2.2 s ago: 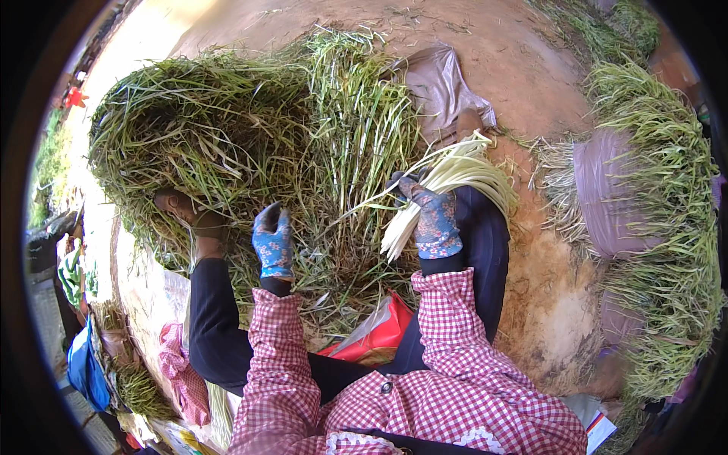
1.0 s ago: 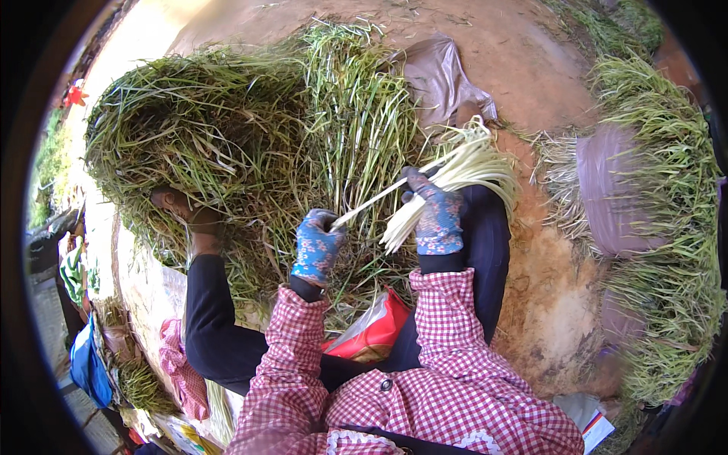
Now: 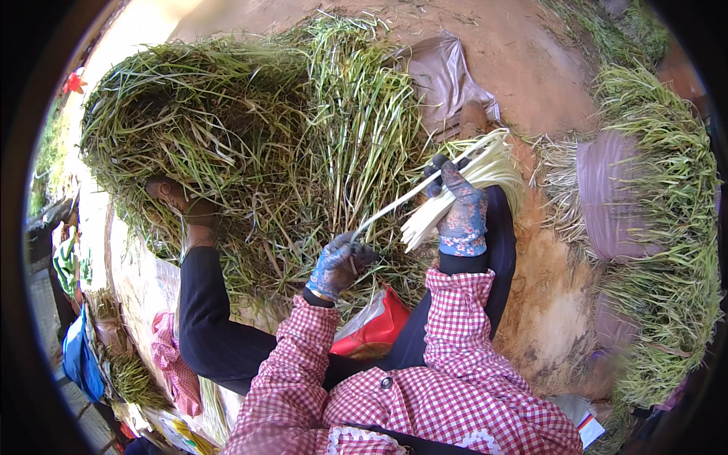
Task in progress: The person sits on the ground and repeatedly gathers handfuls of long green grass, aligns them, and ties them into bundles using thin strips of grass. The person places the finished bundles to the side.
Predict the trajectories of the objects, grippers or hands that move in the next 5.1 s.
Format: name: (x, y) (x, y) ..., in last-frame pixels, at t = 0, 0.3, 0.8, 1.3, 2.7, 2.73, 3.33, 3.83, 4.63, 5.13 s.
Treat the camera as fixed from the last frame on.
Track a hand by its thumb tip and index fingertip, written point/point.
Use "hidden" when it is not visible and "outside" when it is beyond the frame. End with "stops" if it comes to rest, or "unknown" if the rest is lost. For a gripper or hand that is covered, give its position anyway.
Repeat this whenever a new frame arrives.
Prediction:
bundle of pale peeled stalks: (466, 182) (426, 170) (424, 169) (435, 178) (449, 177) (443, 174) (430, 171) (430, 175) (420, 173) (420, 173)
long grass stalk: (427, 184) (412, 159) hidden hidden hidden hidden hidden hidden hidden hidden
long grass stalk: hidden hidden hidden (269, 182) (389, 190) (387, 189) (340, 144) (319, 169) (370, 165) (378, 175)
left hand: (349, 241)/(359, 227) (383, 195)/(379, 179) (345, 168)/(338, 159) (260, 266)/(266, 221) (259, 205)/(248, 194) (263, 200)/(251, 187) (341, 177)/(345, 173) (319, 176)/(333, 166) (368, 164)/(366, 152) (357, 185)/(373, 185)
right hand: (440, 166)/(442, 160) (389, 176)/(397, 163) (382, 181)/(392, 174) (402, 175)/(409, 171) (413, 173)/(409, 170) (405, 175)/(402, 171) (380, 184)/(389, 182) (386, 185)/(398, 175) (371, 208)/(382, 189) (380, 195)/(389, 181)

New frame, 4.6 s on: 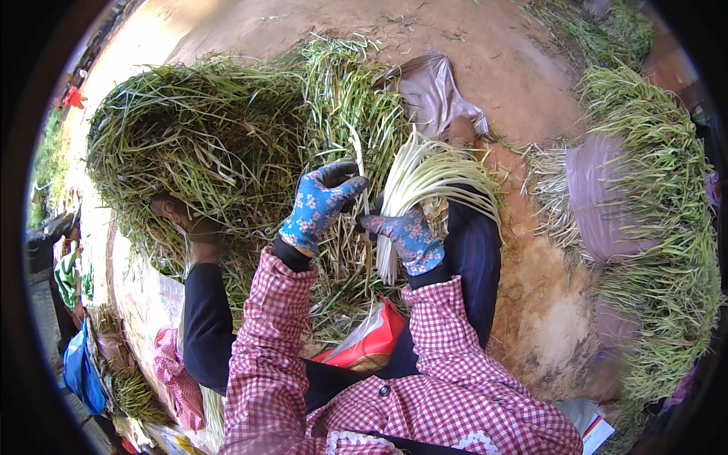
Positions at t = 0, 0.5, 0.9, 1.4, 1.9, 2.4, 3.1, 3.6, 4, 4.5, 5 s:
bundle of pale peeled stalks: (409, 188) (409, 187) (448, 192) (496, 207) (438, 186) (416, 186) (412, 186) (420, 187) (410, 187) (438, 188) (424, 188)
long grass stalk: (363, 182) (370, 191) (401, 208) (473, 219) (393, 191) (401, 181) hidden hidden hidden hidden hidden
long grass stalk: hidden hidden hidden hidden hidden hidden (331, 195) (350, 184) (363, 190) (391, 192) (380, 187)
left hand: (360, 181)/(358, 170) (351, 202)/(366, 201) (334, 266)/(332, 262) (214, 218)/(210, 191) (343, 253)/(343, 234) (364, 227)/(368, 218) (322, 241)/(322, 211) (345, 226)/(340, 212) (357, 223)/(355, 211) (278, 243)/(265, 242) (346, 192)/(362, 188)
right hand: (365, 222)/(375, 204) (372, 210)/(380, 196) (415, 191)/(429, 187) (540, 175)/(528, 169) (407, 179)/(413, 176) (383, 191)/(389, 185) (375, 195)/(383, 188) (385, 202)/(389, 191) (366, 209)/(374, 198) (400, 188)/(414, 182) (381, 196)/(392, 188)

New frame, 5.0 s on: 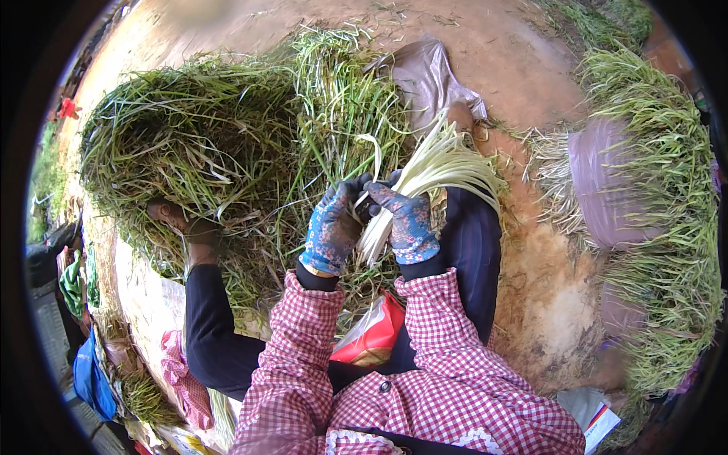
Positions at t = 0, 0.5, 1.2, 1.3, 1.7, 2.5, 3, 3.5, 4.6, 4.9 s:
bundle of pale peeled stalks: (419, 179) (460, 193) (456, 191) (446, 188) (418, 179) (419, 175) (416, 175) (411, 175) (426, 178) (456, 186)
long grass stalk: (373, 180) (400, 190) (430, 188) (403, 166) (405, 170) hidden hidden hidden hidden hidden
long grass stalk: hidden hidden hidden hidden hidden (340, 181) (358, 179) (355, 188) (373, 193) (402, 188)
left hand: (338, 187)/(354, 181) (281, 246)/(283, 241) (369, 243)/(373, 222) (322, 233)/(330, 224) (361, 209)/(364, 201) (344, 223)/(338, 216) (357, 230)/(353, 212) (348, 216)/(346, 203) (315, 186)/(327, 181) (273, 183)/(271, 180)
right hand: (374, 189)/(385, 180) (453, 168)/(463, 167) (461, 165)/(465, 160) (433, 165)/(442, 161) (385, 180)/(395, 169) (379, 185)/(392, 175) (369, 200)/(381, 185) (366, 197)/(378, 188) (384, 183)/(397, 177) (443, 167)/(453, 166)

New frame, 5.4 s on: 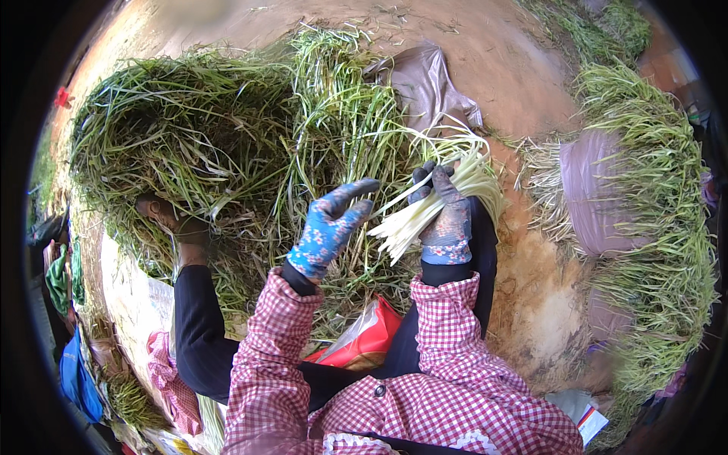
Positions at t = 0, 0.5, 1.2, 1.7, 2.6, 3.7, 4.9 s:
bundle of pale peeled stalks: (446, 193) (455, 192) (455, 201) (461, 203) (442, 184) (436, 175) (435, 186)
long grass stalk: (415, 189) (415, 193) (407, 192) (435, 190) (400, 195) hidden hidden
long grass stalk: hidden hidden hidden hidden hidden (385, 187) (368, 207)
left hand: (365, 209)/(368, 188) (392, 221)/(388, 214) (229, 242)/(238, 236) (374, 222)/(370, 202) (363, 227)/(364, 222) (369, 209)/(371, 205) (247, 216)/(252, 211)
right hand: (437, 171)/(442, 169) (424, 181)/(432, 177) (464, 173)/(460, 168) (476, 176)/(467, 169) (402, 192)/(402, 184) (381, 209)/(390, 195) (393, 186)/(407, 181)

